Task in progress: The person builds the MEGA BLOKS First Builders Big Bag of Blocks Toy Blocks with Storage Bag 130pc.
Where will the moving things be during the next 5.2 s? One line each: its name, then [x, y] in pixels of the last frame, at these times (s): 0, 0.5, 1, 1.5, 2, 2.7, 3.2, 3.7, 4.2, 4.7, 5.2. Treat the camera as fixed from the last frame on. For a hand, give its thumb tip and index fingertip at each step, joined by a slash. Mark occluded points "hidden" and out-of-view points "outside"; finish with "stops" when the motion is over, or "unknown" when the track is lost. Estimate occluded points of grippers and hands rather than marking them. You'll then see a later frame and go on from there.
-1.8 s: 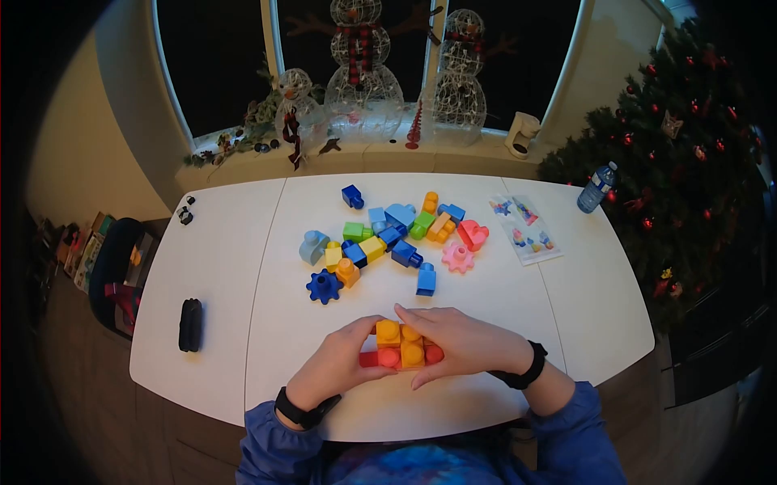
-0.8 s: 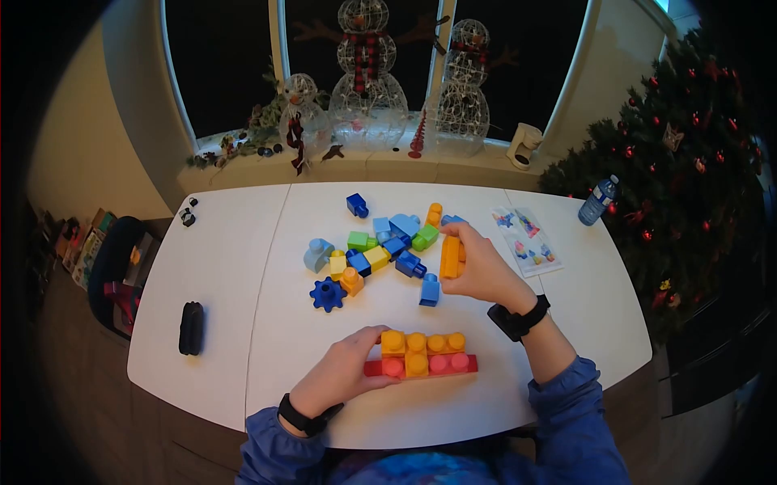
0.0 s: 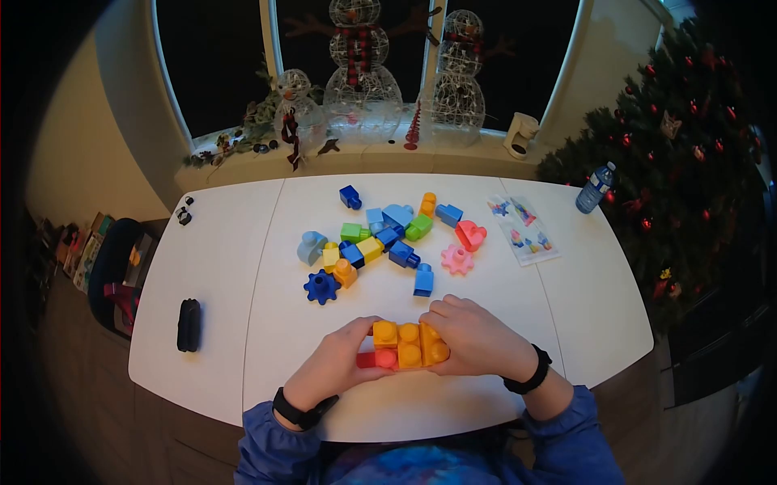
orange single-stud block: [345, 273] [345, 273] [346, 275] [416, 300] [459, 325] [449, 320] stops
orange two-stud block: [429, 204] [429, 204] [429, 204] [429, 204] [429, 204] [429, 204] [423, 230] [414, 273] [418, 330] [417, 320] [417, 320]
left hand: [390, 370]/[382, 323] [386, 367]/[378, 315] [351, 281]/[344, 262] [409, 318]/[417, 266] [378, 349]/[380, 319] [390, 372]/[383, 321] [391, 370]/[384, 323] [390, 373]/[384, 312] [396, 367]/[402, 324] [391, 370]/[392, 315] [385, 360]/[384, 304]
right hand: [435, 363]/[427, 327] [429, 365]/[426, 333] [418, 365]/[414, 302] [425, 314]/[420, 281] [463, 338]/[463, 314] [461, 262]/[453, 243] [422, 211]/[425, 204] [444, 285]/[433, 261] [438, 335]/[426, 322] [451, 335]/[445, 309] [456, 326]/[455, 305]

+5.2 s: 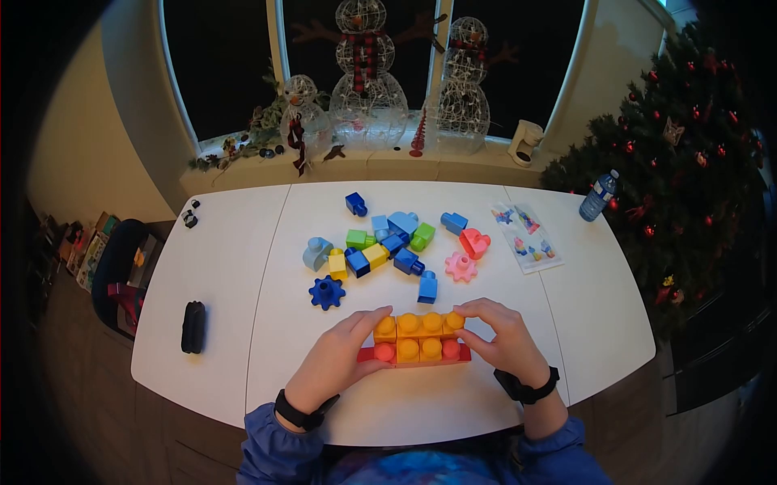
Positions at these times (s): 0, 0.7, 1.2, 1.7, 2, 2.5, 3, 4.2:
pale blue rounded block with peg: [317, 252] [317, 252] [317, 252] [317, 252] [317, 252] [317, 250] [381, 328] [396, 346]
left hand: [388, 365]/[389, 310] [390, 365]/[389, 310] [389, 362]/[391, 309] [390, 365]/[388, 308] [389, 365]/[388, 309] [317, 262]/[307, 238] [357, 344]/[362, 315] [386, 363]/[390, 337]
right hand: [459, 333]/[459, 312] [458, 331]/[458, 311] [458, 331]/[458, 311] [458, 330]/[458, 310] [458, 331]/[459, 311] [458, 330]/[459, 311] [458, 331]/[458, 311] [466, 245]/[483, 236]

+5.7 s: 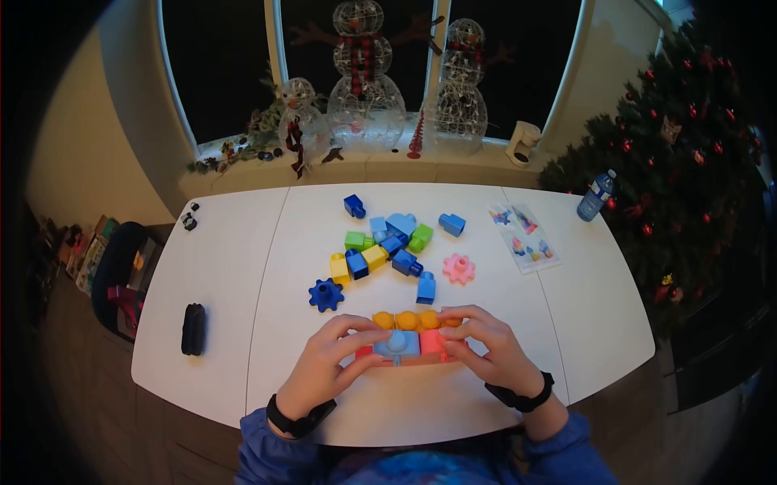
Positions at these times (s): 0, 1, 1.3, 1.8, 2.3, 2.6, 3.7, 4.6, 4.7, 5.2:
yellow single-stud block: [340, 268] [344, 262] [376, 311] [383, 317] stops
dark blue single-stud block: [407, 264] [407, 264] [407, 264] [407, 264] [407, 264] [405, 263] [450, 279] [407, 315] stops
dark blue single-stud block: [393, 244] [393, 244] [393, 244] [393, 244] [393, 244] [393, 244] [393, 244] [393, 244] [391, 247] [421, 247]
left hand: [379, 357]/[385, 329] [338, 276]/[335, 241] [366, 328]/[368, 292] [375, 338]/[378, 304] [395, 358]/[378, 300] stops
right hand: [448, 345]/[445, 336] [447, 348]/[447, 337] [446, 347]/[446, 338] [446, 347]/[446, 338] [418, 273]/[428, 255] [416, 269]/[417, 253] [446, 290]/[450, 264] [411, 258]/[399, 248] [404, 249]/[387, 238] [423, 262]/[413, 234]

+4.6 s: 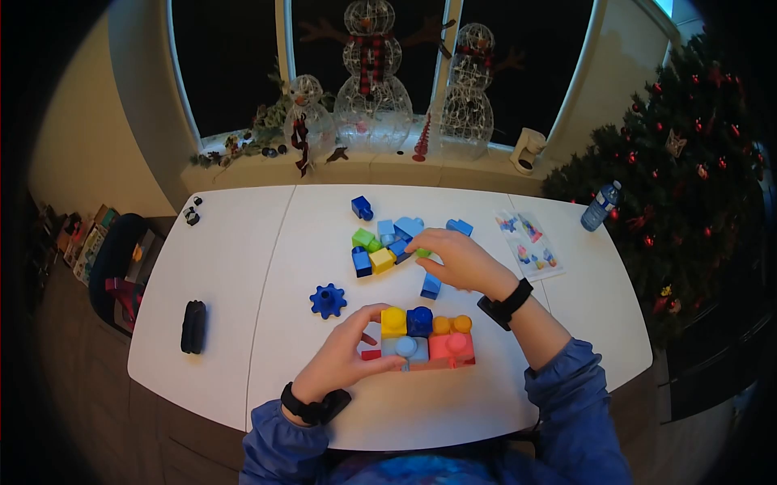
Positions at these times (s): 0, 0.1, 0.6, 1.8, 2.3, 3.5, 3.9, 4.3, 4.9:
dark blue single-stud block: [399, 250] [400, 251] [432, 252] [444, 320] stops
yellow single-stud block: [382, 259] [382, 259] [382, 259] [382, 259] [398, 267] [472, 316] [467, 318] stops
left hand: [403, 365]/[389, 306] [404, 365]/[388, 307] [404, 365]/[389, 307] [367, 275]/[360, 257] [383, 272]/[388, 252] [407, 366]/[400, 295] [405, 366]/[399, 298] [402, 365]/[398, 298] [365, 257]/[354, 241]
right hand: [421, 263]/[409, 252] [412, 253]/[396, 241] [433, 268]/[424, 239] [466, 323]/[457, 310] [461, 322]/[456, 315] [477, 324]/[474, 298] [467, 329]/[467, 306] stops

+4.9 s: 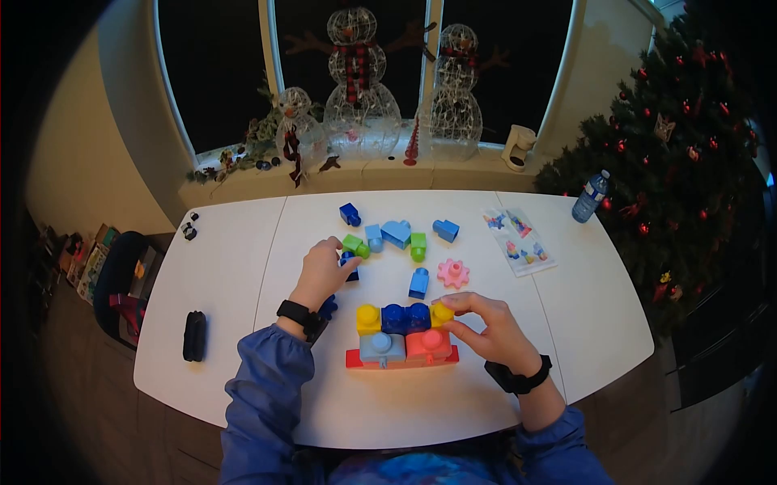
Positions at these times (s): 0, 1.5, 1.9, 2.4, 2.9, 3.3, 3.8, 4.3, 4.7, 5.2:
green single-stud block: [354, 246] [366, 310] stops
dark blue single-stud block: [350, 267] [350, 267] [343, 276] [346, 248] [392, 309] stops
dark blue single-stud block: [350, 215] [350, 215] [350, 215] [350, 215] [350, 215] [350, 215] [354, 218] [364, 210] [414, 274] [417, 306]
left hand: [352, 262]/[341, 247] [361, 327]/[362, 296] [340, 285]/[340, 262] [346, 263]/[346, 234] [389, 321]/[410, 288] [365, 275]/[379, 234] [345, 213]/[357, 207] [366, 230]/[365, 199] [401, 304]/[403, 245] [383, 330]/[377, 279]
right hand: [445, 326]/[442, 302] [445, 326]/[442, 302] [445, 326]/[442, 302] [446, 325]/[442, 302] [446, 325]/[444, 302] [446, 326]/[443, 302] [446, 328]/[442, 302] [446, 315]/[444, 278] [424, 295]/[419, 246] [428, 322]/[419, 294]

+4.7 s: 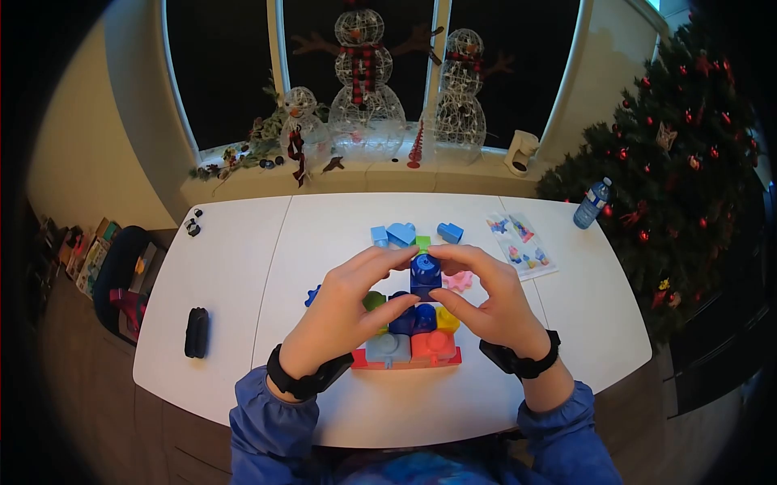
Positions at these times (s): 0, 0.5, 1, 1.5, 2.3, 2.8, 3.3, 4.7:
dark blue single-stud block: [425, 275] [425, 308] stops
green single-stud block: [422, 242] [422, 242] [422, 252] [433, 259] [451, 308] stops
light blue single-stud block: [450, 233] [450, 233] [450, 233] [450, 233] [450, 233] [450, 233] [450, 233] [423, 236]
left hand: [411, 305]/[414, 247] [391, 330]/[386, 280] [393, 331]/[388, 282] [394, 332]/[388, 283] [392, 331]/[387, 282] [389, 358]/[367, 282] [388, 356]/[368, 283] [395, 357]/[374, 284]
right hand: [434, 296]/[430, 248] [435, 323]/[428, 295] [435, 257]/[422, 243] [442, 262]/[432, 252] [442, 328]/[438, 287] [450, 327]/[448, 282] [451, 323]/[446, 284] [432, 255]/[427, 206]

